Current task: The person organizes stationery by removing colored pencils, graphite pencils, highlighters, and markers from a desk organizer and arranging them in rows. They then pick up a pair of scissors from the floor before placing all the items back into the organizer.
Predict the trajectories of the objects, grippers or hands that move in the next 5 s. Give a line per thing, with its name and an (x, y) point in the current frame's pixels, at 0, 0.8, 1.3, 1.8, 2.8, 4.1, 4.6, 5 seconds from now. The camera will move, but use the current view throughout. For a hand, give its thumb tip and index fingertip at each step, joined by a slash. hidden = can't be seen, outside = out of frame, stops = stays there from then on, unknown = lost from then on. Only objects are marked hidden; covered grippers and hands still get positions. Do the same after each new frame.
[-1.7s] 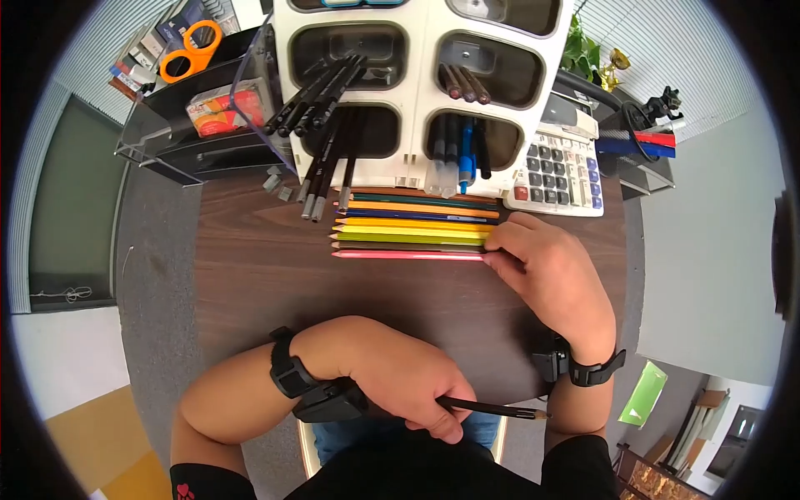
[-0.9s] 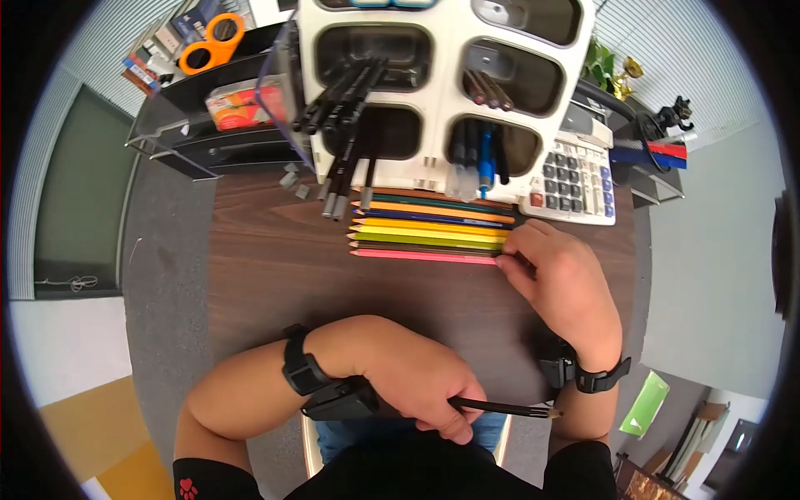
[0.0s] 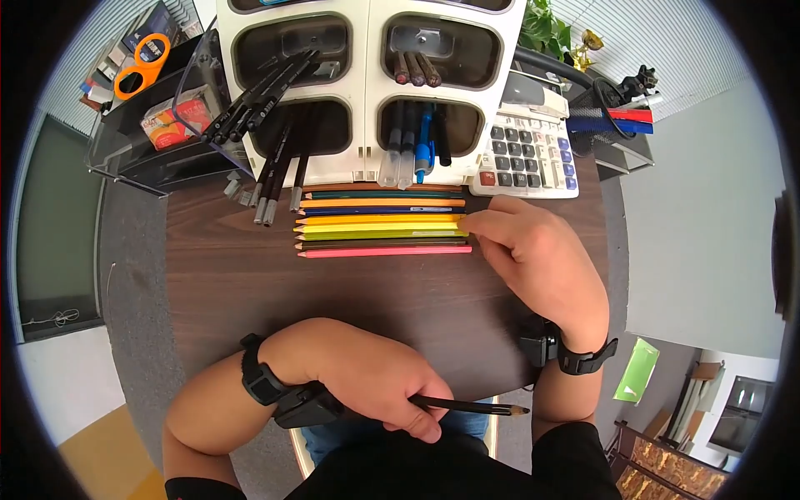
black pencil: (459, 405) (458, 403) (461, 404) (461, 403) (459, 320) (373, 261) (373, 259) (381, 258)
left hand: (434, 438)/(409, 430) (434, 438)/(409, 430) (434, 438)/(411, 430) (436, 437)/(411, 430) (478, 362)/(456, 373) (413, 449)/(422, 437) (414, 449)/(423, 437) (426, 439)/(431, 429)
right hand: (485, 240)/(478, 232) (478, 252)/(491, 231) (489, 241)/(484, 231) (470, 253)/(475, 244) (458, 370)/(448, 337) (449, 281)/(463, 272) (444, 285)/(453, 276) (533, 169)/(532, 167)

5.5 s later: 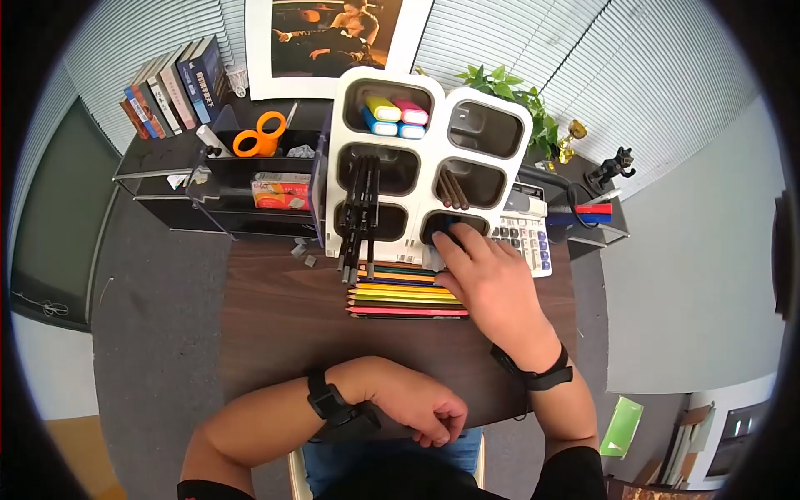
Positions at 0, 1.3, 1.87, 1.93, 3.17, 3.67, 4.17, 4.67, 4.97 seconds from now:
bunch of short natural-wood pencils: (451, 189) (459, 346) (439, 351) (438, 350) (429, 330) stops
left hand: (444, 442)/(445, 442) (437, 454)/(436, 455) (435, 447)/(436, 447) stops
right hand: (446, 280)/(444, 238) (506, 340)/(500, 329) (482, 359)/(489, 338) (488, 358)/(497, 336) (464, 345)/(472, 321) (472, 348)/(482, 324) (463, 341)/(473, 328) (435, 332)/(447, 292) (370, 288)/(349, 248)

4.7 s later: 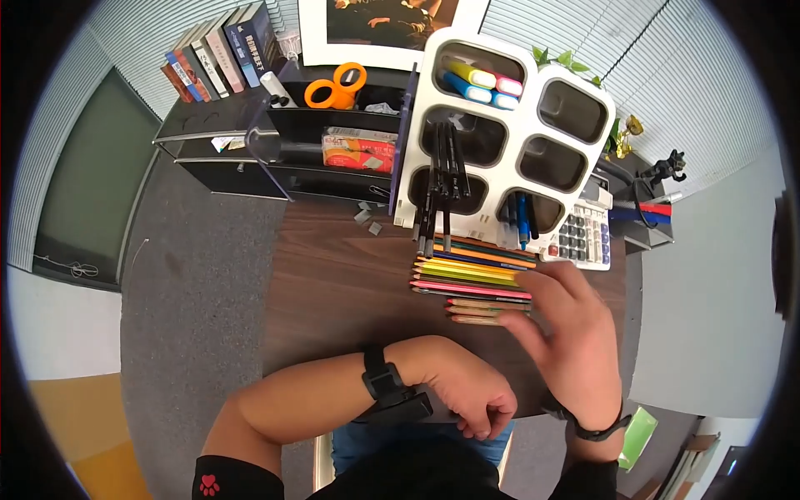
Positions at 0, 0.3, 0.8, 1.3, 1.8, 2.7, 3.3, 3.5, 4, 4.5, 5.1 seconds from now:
bunch of dark brown pencils with silver ends: (431, 219) (427, 199) (545, 289) (514, 370) (505, 351) (501, 337) (491, 338) (489, 336) (475, 335) stops
right hand: (511, 316)/(529, 274) (444, 263)/(428, 218) (565, 325)/(571, 302) (565, 367)/(558, 355) (527, 360)/(537, 337) (542, 355)/(552, 330) (535, 353)/(543, 333) (531, 350)/(539, 331) (535, 351)/(542, 340) (534, 353)/(539, 343) (520, 364)/(533, 335)

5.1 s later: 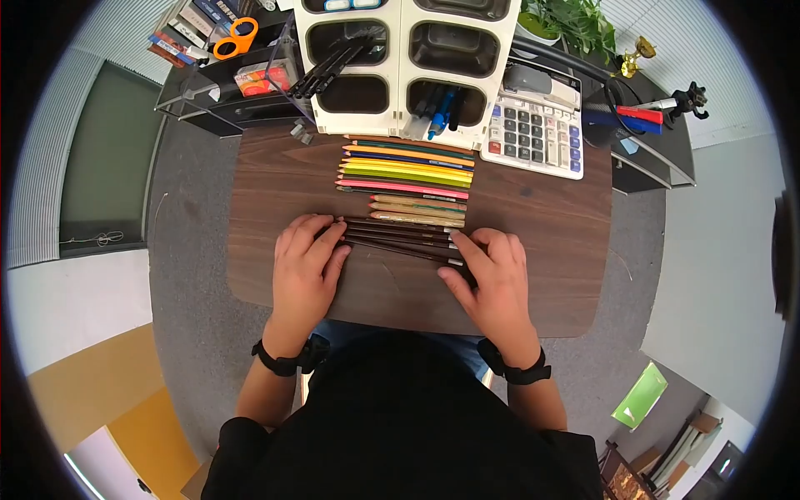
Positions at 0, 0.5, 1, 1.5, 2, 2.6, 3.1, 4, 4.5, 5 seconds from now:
bunch of gray graphite pencils with black ends: (330, 67) (330, 67) (330, 67) (330, 67) (330, 67) (340, 52) (298, 83) (452, 304) (441, 331) (450, 310)
left hand: (343, 249)/(340, 225) (346, 247)/(341, 224) (342, 243)/(333, 221) (333, 245)/(326, 223) (289, 188)/(270, 150) (323, 101)/(335, 65) (246, 133)/(250, 99) (391, 318)/(400, 297) (422, 320)/(439, 283) (420, 338)/(431, 325)
right hand: (449, 271)/(461, 238) (453, 266)/(465, 231) (459, 257)/(472, 232) (480, 258)/(474, 234) (482, 256)/(478, 235) (484, 258)/(482, 242) unknown

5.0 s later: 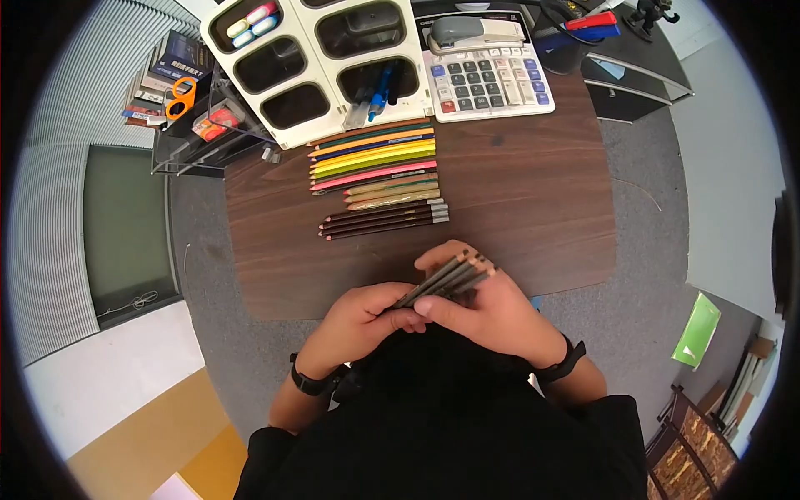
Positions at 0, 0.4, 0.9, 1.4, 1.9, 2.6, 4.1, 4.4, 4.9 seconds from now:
bunch of gray graphite pencils with black ends: (440, 282) (445, 296) (412, 296) (416, 330) (384, 280) (389, 253) (388, 245) stops
left hand: (417, 318)/(428, 302) (427, 323)/(435, 306) (398, 344)/(380, 280) (407, 355)/(414, 329) (324, 290)/(328, 277) (339, 265)/(340, 256) (325, 258)/(320, 240) (312, 253)/(307, 239) (310, 249)/(308, 238)
right hand: (425, 299)/(423, 280) (410, 311)/(414, 298) (417, 317)/(421, 298) (427, 345)/(434, 330) (455, 292)/(450, 269) (447, 255)/(463, 220) stops

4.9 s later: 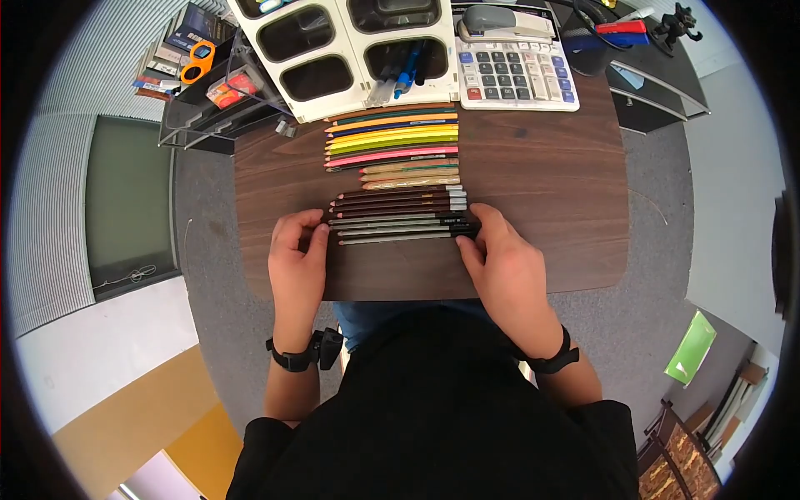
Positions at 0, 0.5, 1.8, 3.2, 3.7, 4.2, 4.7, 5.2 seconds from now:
left hand: (320, 226)/(318, 215) (328, 235)/(323, 219) (342, 247)/(327, 227) (270, 150)/(287, 123) unknown
right hand: (466, 240)/(479, 211) (469, 243)/(483, 215) (472, 238)/(480, 231) (484, 118)/(467, 103) (477, 118)/(463, 93) (507, 132)/(485, 108) (493, 152)/(474, 122) (496, 172)/(483, 139)

